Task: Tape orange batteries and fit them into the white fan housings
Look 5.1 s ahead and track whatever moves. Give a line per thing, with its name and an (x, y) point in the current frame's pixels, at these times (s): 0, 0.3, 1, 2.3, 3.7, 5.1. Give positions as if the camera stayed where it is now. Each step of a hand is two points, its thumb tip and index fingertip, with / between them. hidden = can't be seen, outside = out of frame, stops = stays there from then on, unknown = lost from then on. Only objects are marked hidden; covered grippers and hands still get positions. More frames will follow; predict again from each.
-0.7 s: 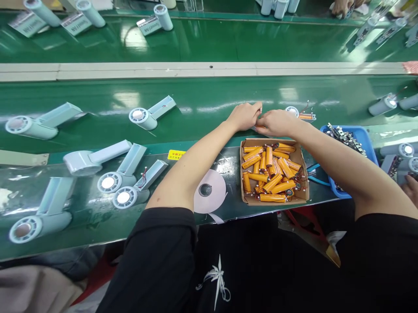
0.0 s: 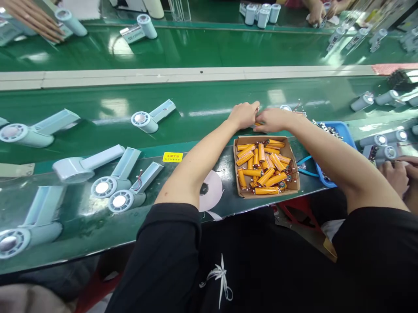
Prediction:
white tape roll: (206, 190) (206, 190) (170, 177) (230, 195) (209, 186) (211, 184)
pale fan housing: (257, 120) (303, 114) stops
pale fan housing: (150, 118) (150, 118) (150, 118) (150, 118) (205, 126) (241, 120)
orange battery: hidden hidden hidden (262, 191) (246, 121) (256, 120)
left hand: (255, 112)/(256, 109) (231, 140)/(235, 127) (195, 200)/(179, 183) (216, 207)/(236, 196) (205, 124)/(207, 124) (210, 200)/(213, 190)

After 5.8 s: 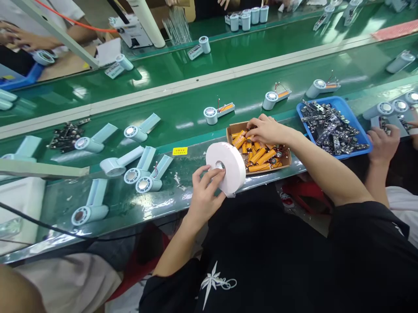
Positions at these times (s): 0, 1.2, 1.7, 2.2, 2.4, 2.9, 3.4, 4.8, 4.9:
white tape roll: (225, 167) (227, 163) (221, 178) (216, 171) (216, 171) (216, 171) (216, 171) (174, 166) (186, 166)
pale fan housing: (152, 179) (152, 179) (152, 179) (166, 163) (196, 130) (214, 121) (216, 119) (222, 112) (222, 112)
orange battery: hidden (255, 156) (331, 121) (301, 147) (281, 120) (231, 106) (222, 116) (233, 115) (233, 115)
left hand: (221, 183)/(227, 171) (220, 178)/(234, 166) (224, 197)/(230, 181) (167, 170)/(167, 169) (192, 134)/(195, 129) (215, 118)/(216, 120) (216, 107)/(218, 110) (199, 178)/(185, 165) (205, 179)/(192, 167)
right hand: (250, 138)/(247, 137) (252, 161)/(251, 158) (327, 122)/(328, 112) (281, 143)/(282, 120) (243, 129)/(248, 103) (225, 113)/(223, 95) (221, 120)/(216, 113) (237, 165)/(243, 164) (241, 143)/(248, 141)

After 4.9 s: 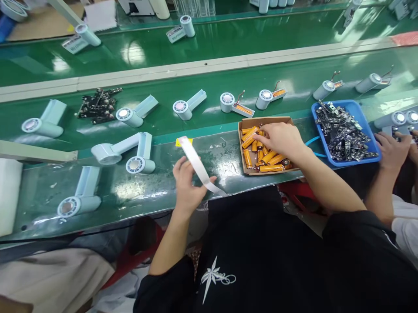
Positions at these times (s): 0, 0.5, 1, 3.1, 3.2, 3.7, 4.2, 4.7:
white tape roll: (194, 161) (225, 159) (242, 161) (215, 168) (215, 168) (215, 168) (215, 168) (221, 148)
pale fan housing: (187, 107) (187, 107) (187, 107) (222, 109) (227, 110) (231, 107) stops
orange battery: hidden (276, 140) (286, 163) (235, 97) (233, 100) (237, 105) (243, 107) (243, 107)
left hand: (212, 176)/(200, 163) (222, 177)/(230, 166) (231, 176)/(249, 165) (219, 104)/(218, 101) (225, 101)/(225, 101) (230, 98)/(232, 99) (229, 150)/(232, 136) (217, 165)/(219, 151)
right hand: (253, 140)/(258, 139) (287, 119)/(274, 119) (300, 141)/(280, 134) (234, 99)/(234, 90) (232, 103)/(229, 94) (234, 107)/(231, 103) (258, 122)/(255, 116) (246, 194)/(243, 188)

